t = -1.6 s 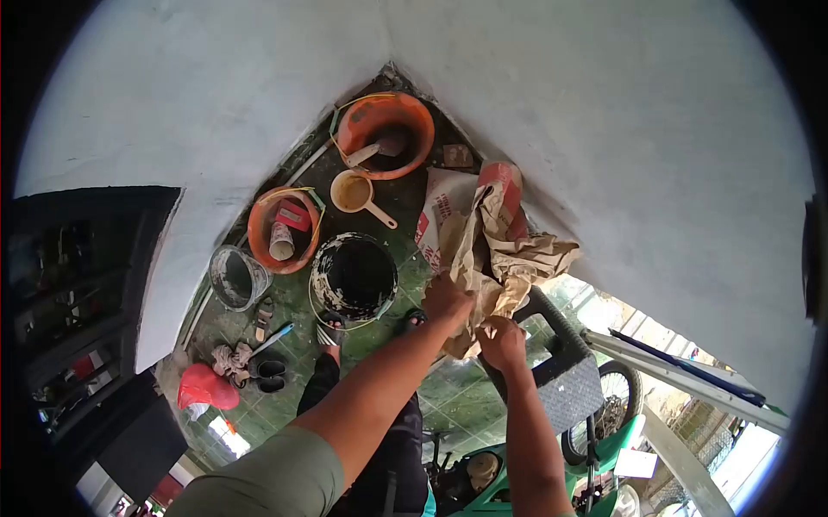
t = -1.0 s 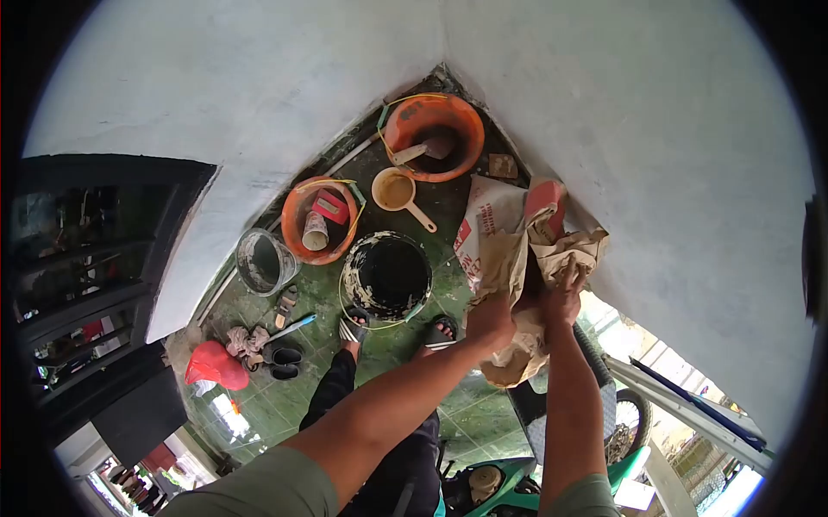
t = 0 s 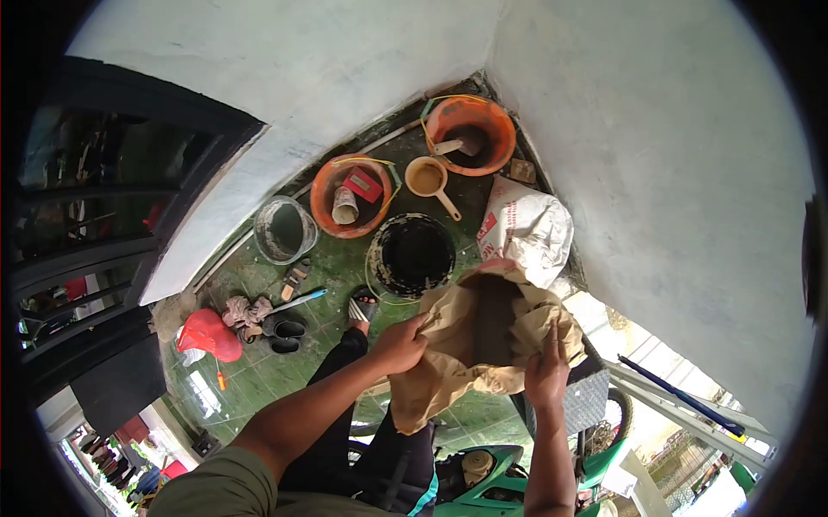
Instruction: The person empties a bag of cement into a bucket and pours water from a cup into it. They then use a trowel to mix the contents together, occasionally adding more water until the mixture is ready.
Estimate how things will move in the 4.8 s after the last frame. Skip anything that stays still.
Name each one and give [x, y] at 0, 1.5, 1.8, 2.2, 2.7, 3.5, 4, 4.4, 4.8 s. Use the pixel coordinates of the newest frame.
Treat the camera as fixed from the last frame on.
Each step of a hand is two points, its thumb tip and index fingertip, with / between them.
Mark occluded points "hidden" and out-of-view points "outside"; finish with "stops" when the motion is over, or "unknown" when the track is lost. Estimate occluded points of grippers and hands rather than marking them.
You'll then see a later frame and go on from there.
brown paper cement bag: [481, 339] [350, 305] [368, 288] [357, 303] [387, 284] [373, 319] [388, 314] [428, 282] [442, 266]
left hand: [424, 334]/[427, 311] [297, 318]/[313, 316] [300, 306]/[318, 307] [284, 303]/[305, 305] [303, 294]/[316, 300] [282, 321]/[300, 322] [305, 320]/[315, 328] [359, 290]/[363, 304] [408, 262]/[407, 278]
right hand: [542, 357]/[555, 319] [374, 350]/[404, 331] [393, 342]/[421, 325] [385, 357]/[417, 336] [421, 323]/[439, 308] [402, 360]/[430, 339] [420, 343]/[427, 330] [431, 318]/[429, 318] [481, 299]/[487, 300]

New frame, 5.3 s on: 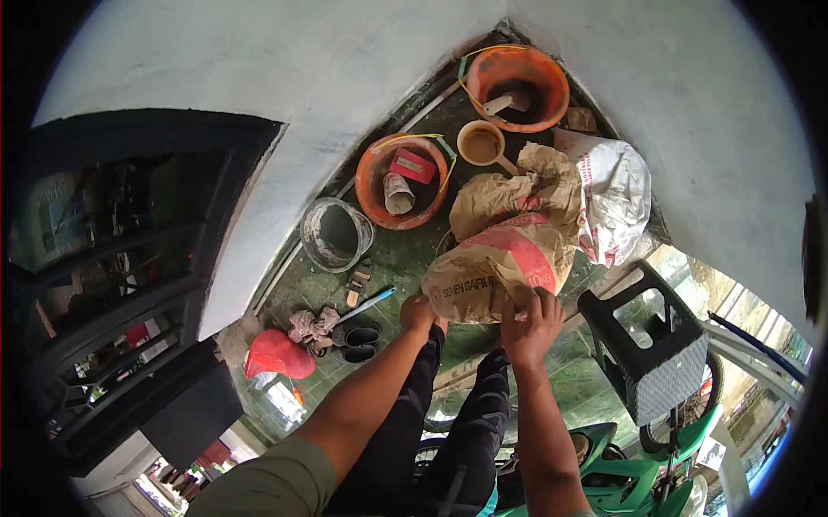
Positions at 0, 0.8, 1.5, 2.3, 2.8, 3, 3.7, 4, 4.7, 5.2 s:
brown paper cement bag: [512, 239] [511, 250] [519, 252] [525, 252] [515, 253] [514, 251] [520, 247] stops
left hand: [427, 294]/[429, 297] [424, 291]/[426, 290] [419, 268]/[421, 266] [425, 264]/[431, 265] [411, 269]/[416, 267] [405, 265]/[413, 266] [401, 258]/[402, 261] [396, 259]/[394, 258] [420, 259]/[429, 265] [415, 256]/[420, 259]
right hand: [514, 304]/[528, 284] [561, 321]/[563, 316] [568, 336]/[569, 337] [577, 337]/[578, 339] [564, 333]/[569, 332] stops

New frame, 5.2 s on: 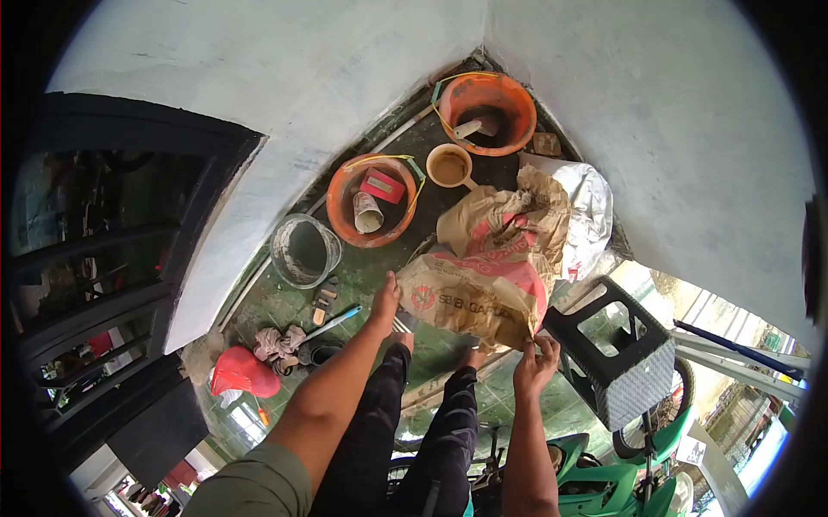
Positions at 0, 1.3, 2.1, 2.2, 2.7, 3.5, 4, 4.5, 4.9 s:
brown paper cement bag: [492, 261] [514, 272] [570, 278] [590, 270] [627, 274] [577, 263] [589, 264] [585, 271] [585, 271]
left hand: [384, 272]/[388, 276] [393, 319]/[396, 316] [558, 276]/[547, 272] [581, 275]/[568, 266] [476, 369]/[467, 368] [457, 407]/[451, 402] [419, 403]/[414, 397] [389, 367]/[390, 362] [362, 283]/[357, 275]
right hand: [530, 342]/[533, 339] [538, 365]/[547, 352] [563, 429]/[567, 416] [598, 406]/[605, 396] [631, 349]/[650, 331] [568, 314]/[583, 275] [580, 285]/[584, 270] [479, 249]/[479, 239] [472, 196]/[482, 185]

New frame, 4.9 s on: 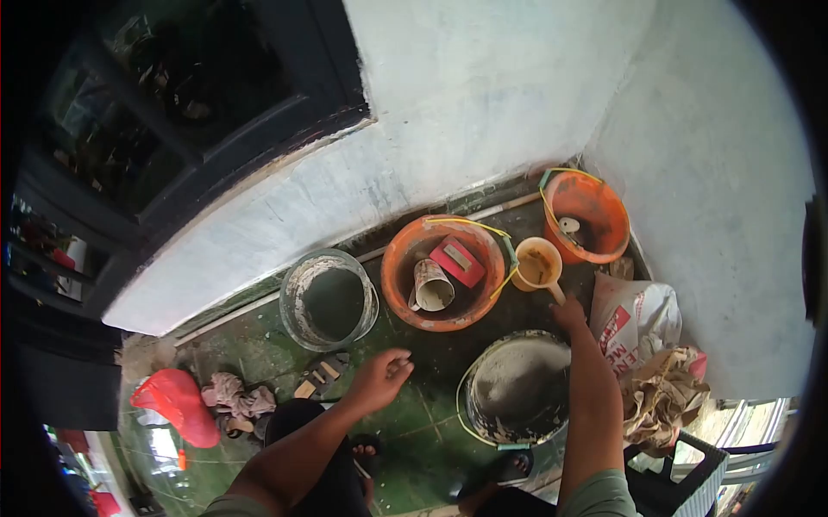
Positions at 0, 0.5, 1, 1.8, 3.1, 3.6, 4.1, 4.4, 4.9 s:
light orange plastic dipper: [537, 265] [568, 285] [551, 288] [553, 276] stops
white mug: [432, 286] [432, 284] [439, 276] [438, 294] [452, 283] [440, 276] [450, 279] [500, 316] [522, 353]
wooden-handled trowel: [572, 230] [572, 230] [572, 230] [572, 228] [618, 362] [618, 404] [610, 395] [624, 393] [633, 398]
left hand: [411, 368]/[405, 355] [423, 313]/[410, 298] [430, 304]/[420, 299] [436, 306]/[431, 308] [434, 282]/[430, 293] [419, 281]/[418, 293] [428, 286]/[428, 299] [479, 324]/[466, 331] [519, 372]/[504, 366]
right hand: [551, 305]/[562, 295] [576, 341]/[590, 333] [565, 320]/[574, 317] [561, 230]/[576, 219] [570, 447]/[581, 415] [561, 497]/[575, 469] [560, 490]/[574, 466] [577, 494]/[593, 467] [590, 503]/[600, 483]

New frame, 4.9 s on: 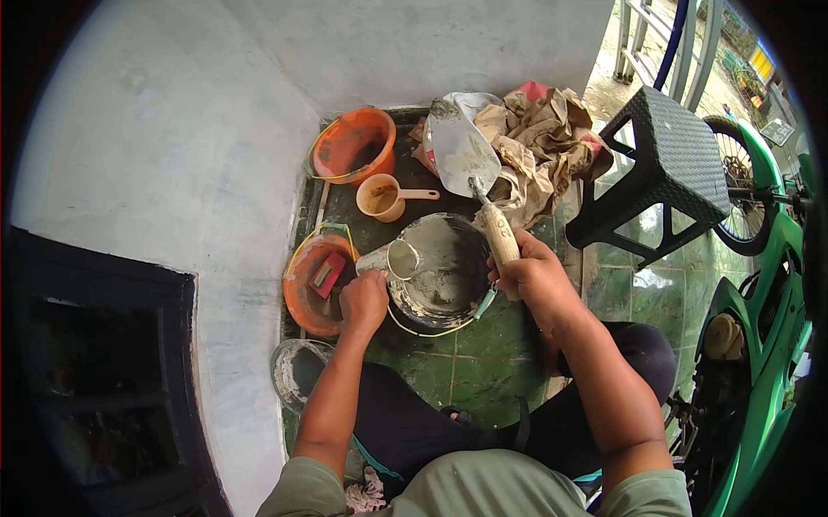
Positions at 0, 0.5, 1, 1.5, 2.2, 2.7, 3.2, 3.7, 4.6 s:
white mug: [389, 261] [397, 266] [421, 262] [319, 292] [338, 295] [327, 290] [325, 278] [368, 276] [393, 272]
wooden-handled trowel: [475, 181] [477, 188] [469, 210] [447, 216] [456, 218] [449, 216] [454, 208] [457, 199] [451, 237]
left hand: [385, 274]/[378, 282] [412, 290]/[406, 294] [417, 295]/[414, 290] [326, 300]/[323, 301] [344, 304]/[340, 307] [317, 304]/[321, 307] [313, 297]/[319, 301] [370, 285]/[366, 289] [408, 304]/[407, 306]
right hand: [502, 274]/[492, 255] [505, 282]/[495, 257] [489, 299]/[487, 269] [483, 297]/[472, 269] [486, 300]/[477, 273] [483, 298]/[472, 269] [489, 289]/[477, 259] [497, 281]/[485, 259] [489, 293]/[488, 256]

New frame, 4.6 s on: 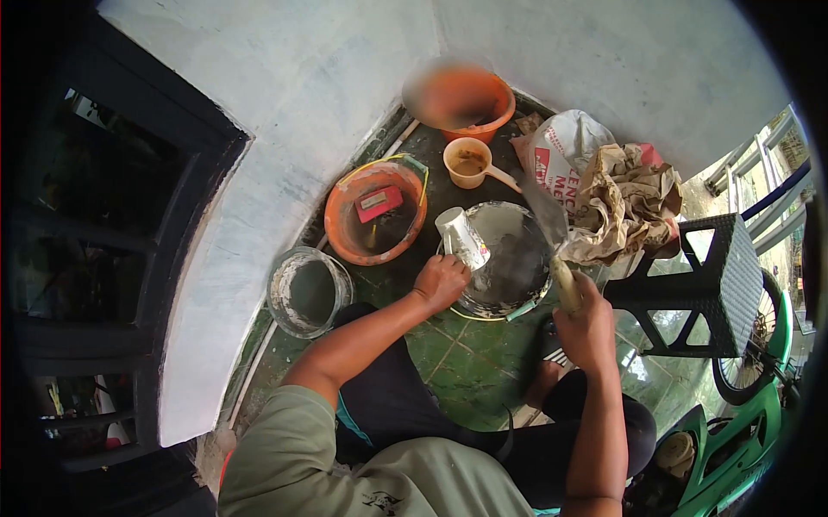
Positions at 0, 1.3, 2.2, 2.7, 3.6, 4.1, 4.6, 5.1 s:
white mug: [462, 238] [368, 225] stops
wooden-handled trowel: [554, 240] [511, 264] [509, 251] [486, 274] [501, 273] [492, 265] [507, 252] [496, 277]
left hand: [460, 275]/[458, 276] [366, 248]/[371, 244] stops
right hand: [562, 308]/[574, 276] [531, 285]/[534, 281] [528, 278]/[533, 276] [508, 303]/[512, 301] [528, 301]/[530, 300] [509, 297]/[512, 296] [523, 278]/[525, 279] [522, 304]/[523, 301]

